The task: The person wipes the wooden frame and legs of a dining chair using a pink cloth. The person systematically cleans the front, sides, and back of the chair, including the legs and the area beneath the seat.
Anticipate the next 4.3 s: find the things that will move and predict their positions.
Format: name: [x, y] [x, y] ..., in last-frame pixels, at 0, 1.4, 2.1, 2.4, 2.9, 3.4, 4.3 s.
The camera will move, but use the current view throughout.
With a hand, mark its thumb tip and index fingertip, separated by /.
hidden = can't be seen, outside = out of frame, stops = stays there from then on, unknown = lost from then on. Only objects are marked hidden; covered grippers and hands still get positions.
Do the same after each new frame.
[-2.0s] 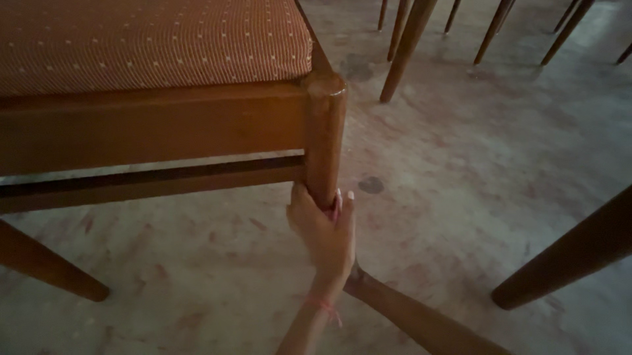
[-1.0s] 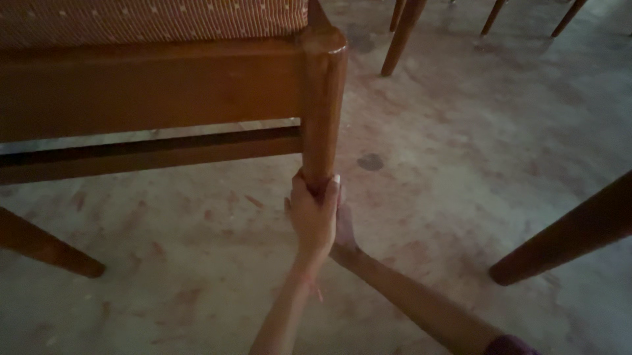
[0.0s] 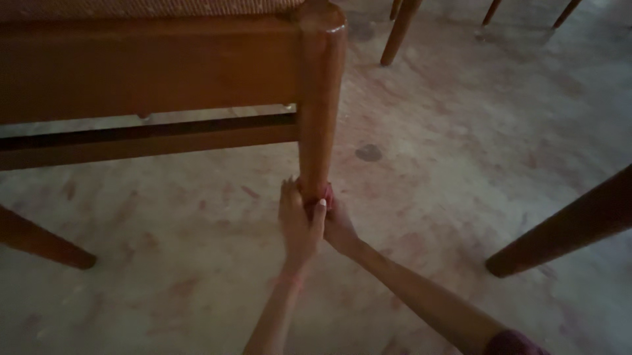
pink cloth: [325, 198] [313, 162] [323, 164] [322, 147] [321, 68] [321, 134] [244, 138]
left hand: [322, 200]/[301, 179] [289, 158]/[285, 135] [268, 123]/[262, 83] [271, 124]/[260, 85] [268, 123]/[257, 88] [215, 157]/[175, 124] [140, 160]/[78, 140]
right hand: [309, 208]/[309, 190] [289, 160]/[340, 115] [292, 188]/[286, 156] [296, 168]/[292, 131] [293, 83]/[295, 36] [280, 152]/[261, 126] [215, 146]/[186, 112]

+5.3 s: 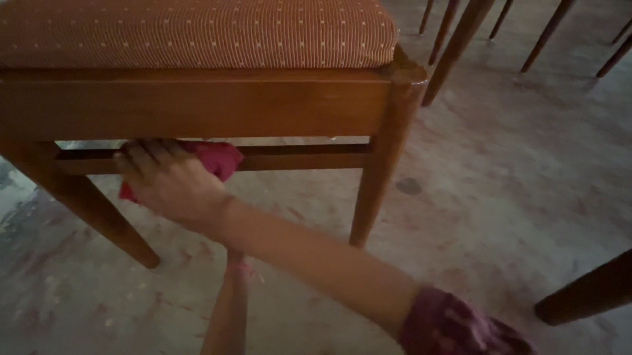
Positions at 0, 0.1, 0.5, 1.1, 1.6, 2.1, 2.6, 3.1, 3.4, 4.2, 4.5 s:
pink cloth: [188, 166] [171, 163] [135, 150] [219, 160] [328, 165] [391, 170] [412, 116] [405, 124] [389, 175] [380, 178] [370, 202]
left hand: [200, 189]/[183, 184] [200, 191]/[183, 186] [200, 194]/[185, 187] [185, 183]/[165, 170] [278, 164]/[253, 142] [353, 175]/[352, 144] [379, 148]/[384, 116] [374, 151]/[370, 116] [360, 179]/[357, 149] [350, 203]/[346, 179] [341, 221]/[335, 195]
right hand: [144, 179]/[124, 150] [123, 180]/[100, 149] [105, 185]/[57, 167] [158, 185]/[155, 146] [285, 177]/[276, 142] [357, 184]/[351, 153] [378, 129]/[444, 91] [384, 132]/[415, 98] [369, 173]/[379, 149] [368, 179]/[407, 144] [360, 204]/[377, 177]

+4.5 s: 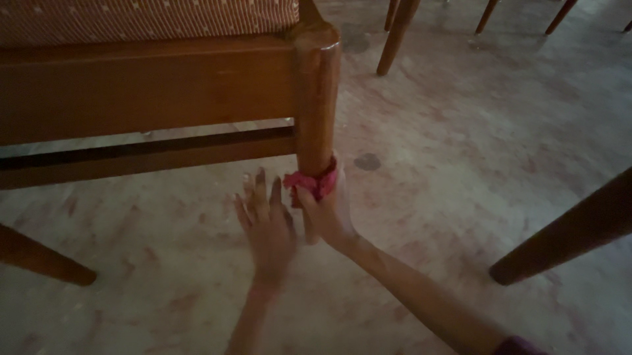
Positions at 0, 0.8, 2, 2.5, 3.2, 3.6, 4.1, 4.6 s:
pink cloth: [312, 183] hidden [307, 236] [298, 153] [198, 142] [237, 81] [246, 82] [259, 86]
wooden dining chair with orange cushion: [158, 67] [180, 73] [122, 72] [84, 57] [26, 29] outside outside outside
left hand: [285, 207]/[275, 179] [334, 178]/[311, 161] [297, 221]/[284, 206] [263, 252]/[247, 235] [182, 263]/[139, 271] [226, 100]/[142, 44] [187, 108]/[160, 100] [142, 122]/[125, 123]
right hand: [301, 187]/[318, 156] [302, 237]/[303, 224] [301, 239]/[298, 239] [301, 140]/[310, 115] [209, 133]/[189, 97] [233, 47]/[214, 48] [239, 60]/[216, 31] [261, 67]/[264, 48]

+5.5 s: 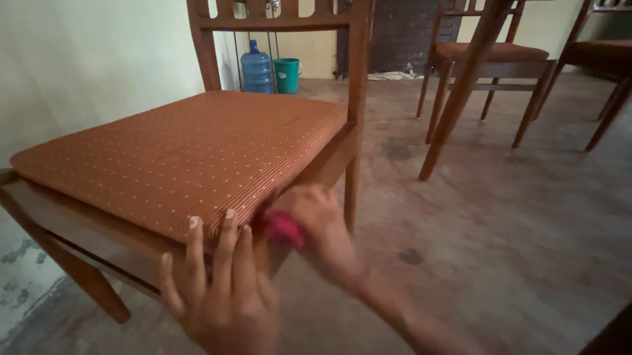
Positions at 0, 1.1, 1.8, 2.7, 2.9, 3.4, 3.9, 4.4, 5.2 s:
pink cloth: [285, 227] [302, 204] [318, 175] [244, 246] [277, 206] [313, 172] [279, 211] [322, 164] [284, 208]
wooden dining chair with orange cushion: [202, 163] [227, 168] [227, 168] [234, 162] [235, 162] [238, 165] [231, 161] stops
left hand: [242, 251]/[241, 226] [322, 244]/[303, 222] [309, 271]/[295, 235] [209, 284]/[201, 250] [214, 265]/[204, 244] [232, 246]/[215, 232] [283, 191]/[235, 172] [277, 201]/[237, 178] [291, 195]/[233, 177]
right hand: [275, 231]/[270, 213] [310, 235]/[304, 219] [332, 188]/[319, 176] [264, 249]/[248, 239] [286, 207]/[280, 196] [323, 172]/[317, 167] [284, 219]/[284, 204] [330, 163]/[325, 160] [288, 210]/[291, 200]

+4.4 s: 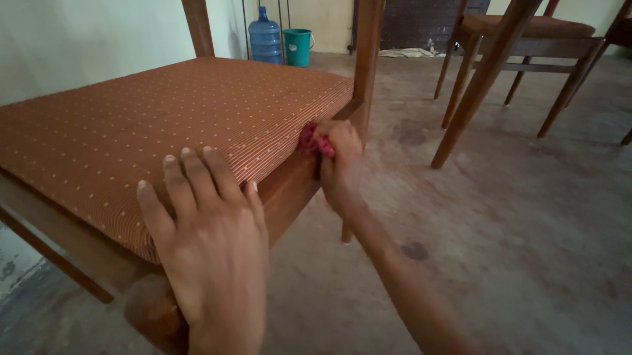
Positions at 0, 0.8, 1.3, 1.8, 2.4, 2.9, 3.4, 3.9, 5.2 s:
pink cloth: [315, 140] [261, 192] [304, 151] [342, 113] [338, 123] [265, 200] [308, 158] [276, 211] [270, 223]
left hand: [252, 184]/[200, 152] [269, 178]/[195, 151] [248, 187]/[197, 155] [252, 186]/[203, 154] [256, 184]/[206, 152] [270, 180]/[204, 158] [269, 177]/[202, 154] [256, 187]/[208, 165] [239, 200]/[207, 173]
right hand: [326, 138]/[320, 135] [266, 194]/[270, 183] [315, 147]/[309, 147] [356, 117]/[345, 106] [352, 134]/[342, 112] [271, 201]/[273, 181] [312, 162]/[308, 142] [279, 208]/[270, 185] [282, 226]/[269, 212]

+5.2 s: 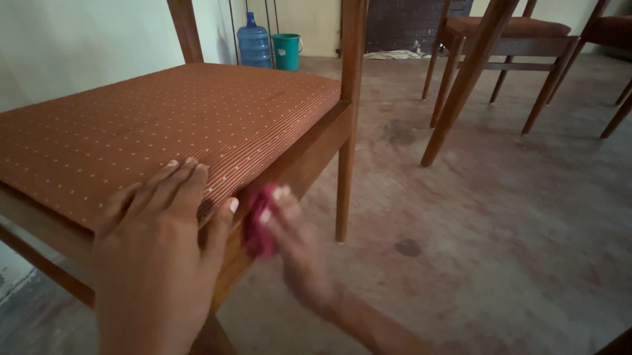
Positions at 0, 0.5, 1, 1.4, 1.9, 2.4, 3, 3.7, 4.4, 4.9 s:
pink cloth: [261, 222] [266, 203] [313, 153] [290, 172] [324, 136] [326, 145] [348, 124] [353, 133] [370, 141] [362, 128]
left hand: [227, 198]/[196, 173] [232, 209]/[194, 169] [239, 211]/[194, 173] [272, 178]/[251, 130] [282, 160]/[257, 135] [311, 173]/[303, 128] [306, 184]/[302, 133] [268, 188]/[276, 151] [252, 248]/[223, 174] [335, 45]/[331, 8]
right hand: [273, 226]/[258, 211] [277, 227]/[272, 195] [311, 178]/[321, 136] [287, 201]/[294, 166] [330, 156]/[334, 129] [331, 173]/[334, 139] [347, 145]/[349, 119] [350, 142]/[355, 127] [376, 137]/[372, 128] [372, 125]/[364, 113]

